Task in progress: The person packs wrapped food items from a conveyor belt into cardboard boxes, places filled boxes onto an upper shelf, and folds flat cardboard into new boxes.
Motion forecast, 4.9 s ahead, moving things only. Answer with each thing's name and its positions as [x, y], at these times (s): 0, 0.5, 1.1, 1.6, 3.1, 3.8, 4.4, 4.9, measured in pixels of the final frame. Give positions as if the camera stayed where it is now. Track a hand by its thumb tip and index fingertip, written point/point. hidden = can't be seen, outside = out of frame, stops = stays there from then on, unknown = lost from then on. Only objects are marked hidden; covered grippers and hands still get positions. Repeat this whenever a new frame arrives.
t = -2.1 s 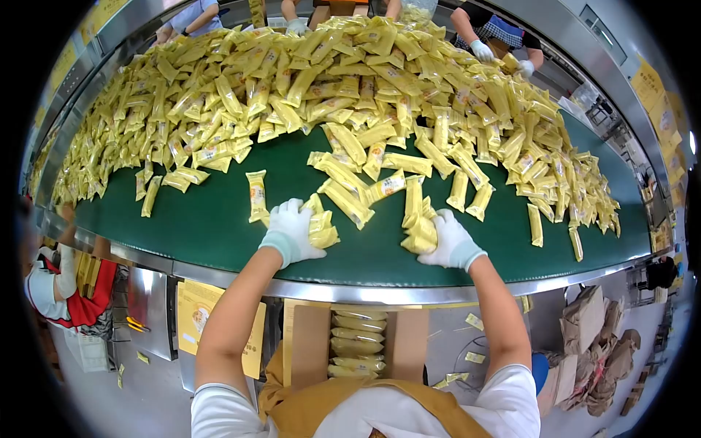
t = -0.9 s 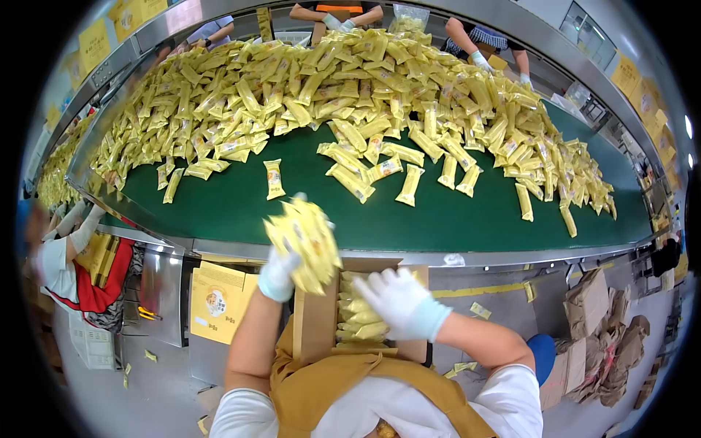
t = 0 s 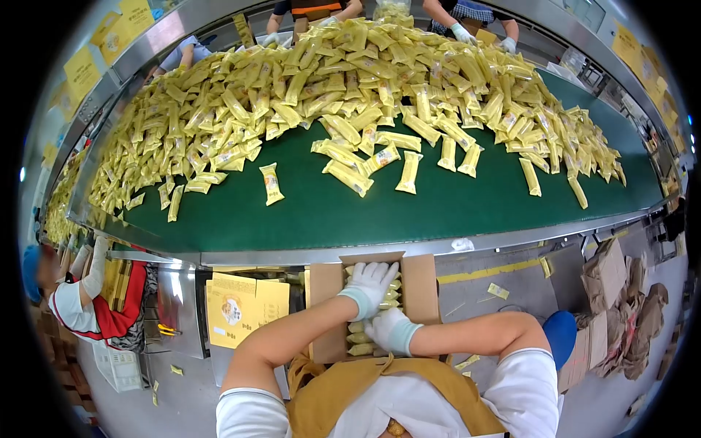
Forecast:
bunch of yellow snack packets: [366, 334] [375, 321] [375, 321] [375, 321] [375, 321] [375, 321] [375, 321] hidden
bunch of yellow snack packets: [348, 177] [345, 165] [338, 211] [343, 205] [329, 219] [309, 223] [301, 235] [361, 257]
bunch of yellow snack packets: hidden [402, 169] [403, 206] [398, 208] [429, 202] [416, 191] [418, 202] [372, 328]
left hand: [376, 307]/[392, 266] [353, 171]/[347, 152] [348, 246]/[351, 211] [343, 217]/[352, 197] [331, 233]/[330, 199] [313, 244]/[295, 204] [308, 257]/[279, 214] [355, 288]/[340, 236]
right hand: [378, 343]/[372, 327] [391, 166]/[398, 152] [405, 209]/[410, 177] [389, 213]/[407, 204] [429, 221]/[439, 181] [416, 212]/[422, 174] [417, 224]/[427, 200] [383, 339]/[376, 322]

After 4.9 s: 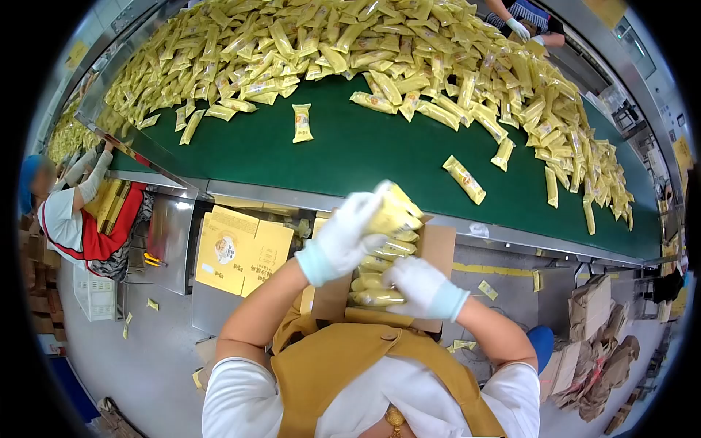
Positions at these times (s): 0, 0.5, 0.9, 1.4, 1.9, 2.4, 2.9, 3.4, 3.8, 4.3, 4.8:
yellow cardboard box: [382, 270] [382, 270] [381, 269] [395, 248] [427, 137] hidden hidden hidden hidden hidden hidden
bunch of yellow snack packets: [392, 211] [386, 248] [385, 245] hidden hidden hidden hidden hidden hidden hidden hidden
bunch of yellow snack packets: [380, 290] [389, 302] [390, 302] hidden hidden hidden hidden hidden hidden hidden hidden
heap of yellow snack packets: hidden hidden hidden hidden hidden hidden hidden [412, 46] [412, 46] [409, 58] [415, 69]
left hand: [385, 240]/[384, 181] [383, 304]/[406, 275] [395, 312]/[401, 268] [337, 269]/[334, 247] [363, 193]/[329, 147] unknown
right hand: [392, 304]/[389, 284] [408, 321]/[411, 311] [402, 223]/[413, 219] [466, 222]/[468, 215] [504, 179]/[494, 186] unknown

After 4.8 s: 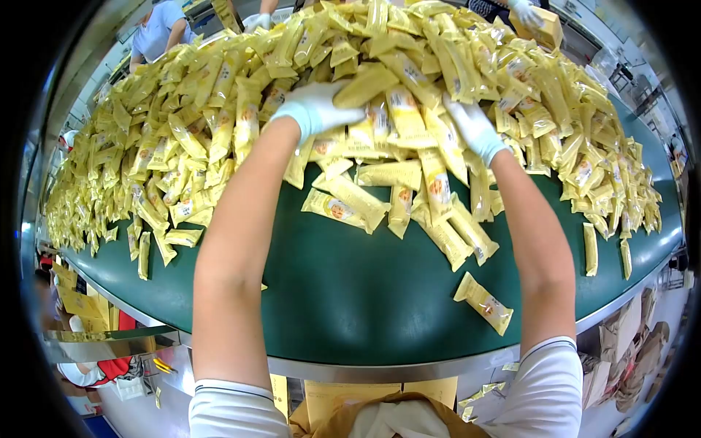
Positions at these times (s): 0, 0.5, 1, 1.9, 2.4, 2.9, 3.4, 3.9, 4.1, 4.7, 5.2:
yellow cardboard box: [379, 399] [379, 399] [379, 399] outside outside outside outside outside outside [380, 426] [379, 421]
heap of yellow snack packets: [394, 123] [391, 197] [380, 228] stops
left hand: [364, 118]/[356, 91] [349, 246]/[342, 205] [304, 414]/[305, 393] outside/[307, 432] outside outside outside outside outside [351, 406]/[349, 387] [331, 431]/[320, 407]
right hand: [445, 99]/[444, 98] [427, 213]/[440, 180] [478, 407]/[478, 399] [497, 425]/[492, 404] [514, 424]/[520, 401] outside outside/[456, 432] [496, 406]/[482, 386] [464, 420]/[477, 391] outside/[432, 433] [430, 415]/[441, 391]

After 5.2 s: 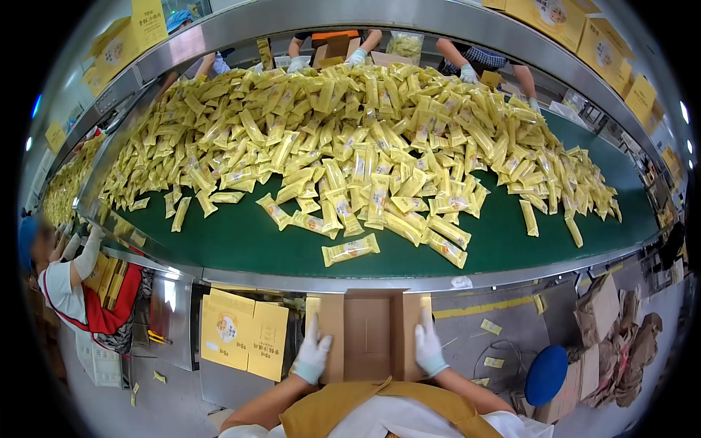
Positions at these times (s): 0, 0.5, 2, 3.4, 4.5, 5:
bunch of yellow snack packets: hidden [342, 229] [319, 245] [300, 244] [276, 204] [316, 245]
bunch of yellow snack packets: hidden [430, 227] [434, 221] [443, 258] [417, 244] [439, 252]
left hand: [329, 338]/[321, 318] [355, 229]/[341, 208] [323, 263]/[306, 246] [305, 256]/[300, 229] [288, 190]/[275, 196] [321, 268]/[305, 231]
right hand: [412, 330]/[418, 310] [407, 228]/[420, 209] [428, 228]/[437, 216] [448, 269]/[451, 248] [413, 264]/[427, 229] [437, 273]/[447, 233]

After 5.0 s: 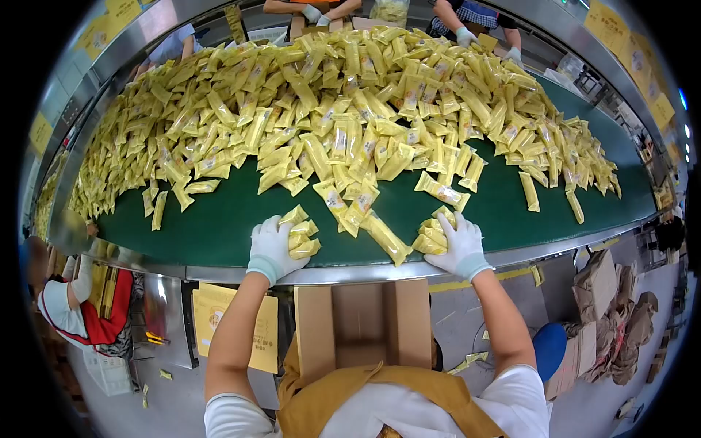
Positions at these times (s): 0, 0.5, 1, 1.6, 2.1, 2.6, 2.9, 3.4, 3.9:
bunch of yellow snack packets: [298, 233] [272, 225] [318, 317] [354, 384] [353, 328] [373, 316] [366, 307] [359, 306] [359, 306]
bunch of yellow snack packets: [434, 233] [414, 291] [350, 348] [355, 353] [359, 358] [356, 355] [353, 350] [362, 343] [362, 343]
left hand: [305, 258]/[284, 219] [290, 241]/[256, 208] [283, 329]/[342, 276] [325, 375]/[382, 356] [366, 361]/[357, 303] [364, 315]/[370, 285] [361, 309]/[371, 282] [361, 298]/[367, 279] [344, 184]/[331, 155]
right hand: [432, 257]/[443, 213] [416, 323]/[417, 248] [364, 358]/[339, 323] [355, 364]/[323, 344] [369, 355]/[359, 329] [363, 340]/[357, 328] [362, 346]/[361, 336] [406, 279]/[404, 273] [406, 154]/[411, 135]

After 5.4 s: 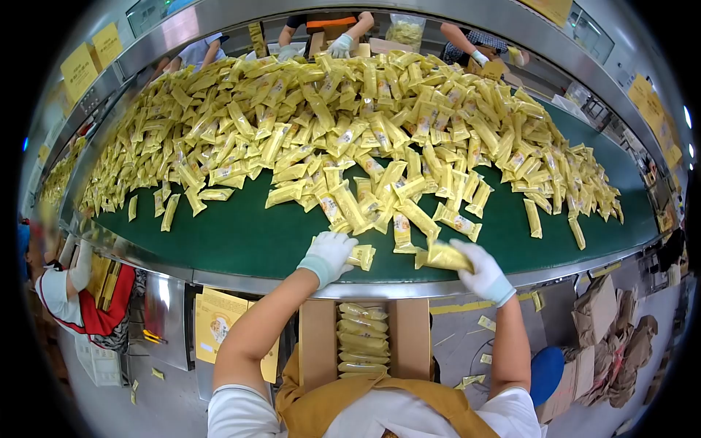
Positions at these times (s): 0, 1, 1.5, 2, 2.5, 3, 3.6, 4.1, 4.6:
bunch of yellow snack packets: [355, 255] [314, 216] [309, 223] [305, 243] [288, 231] [340, 236] [328, 251] [280, 254] [332, 316]
bunch of yellow snack packets: [445, 257] [414, 245] [395, 237] [410, 252] [425, 225] [413, 252] [426, 260] [451, 275] [352, 369]
left hand: [349, 265]/[354, 245] [314, 233]/[304, 209] [300, 240]/[299, 219] [311, 266]/[291, 222] [298, 229]/[301, 222] [355, 247]/[339, 232] [329, 282]/[318, 235] [277, 239]/[290, 235] [307, 307]/[346, 278]
right hand: [465, 271]/[454, 243] [419, 261]/[420, 243] [391, 238]/[404, 214] [409, 275]/[426, 231] [409, 240]/[429, 217] [413, 277]/[422, 245] [420, 278]/[436, 233] [466, 252]/[440, 248] [362, 384]/[349, 344]

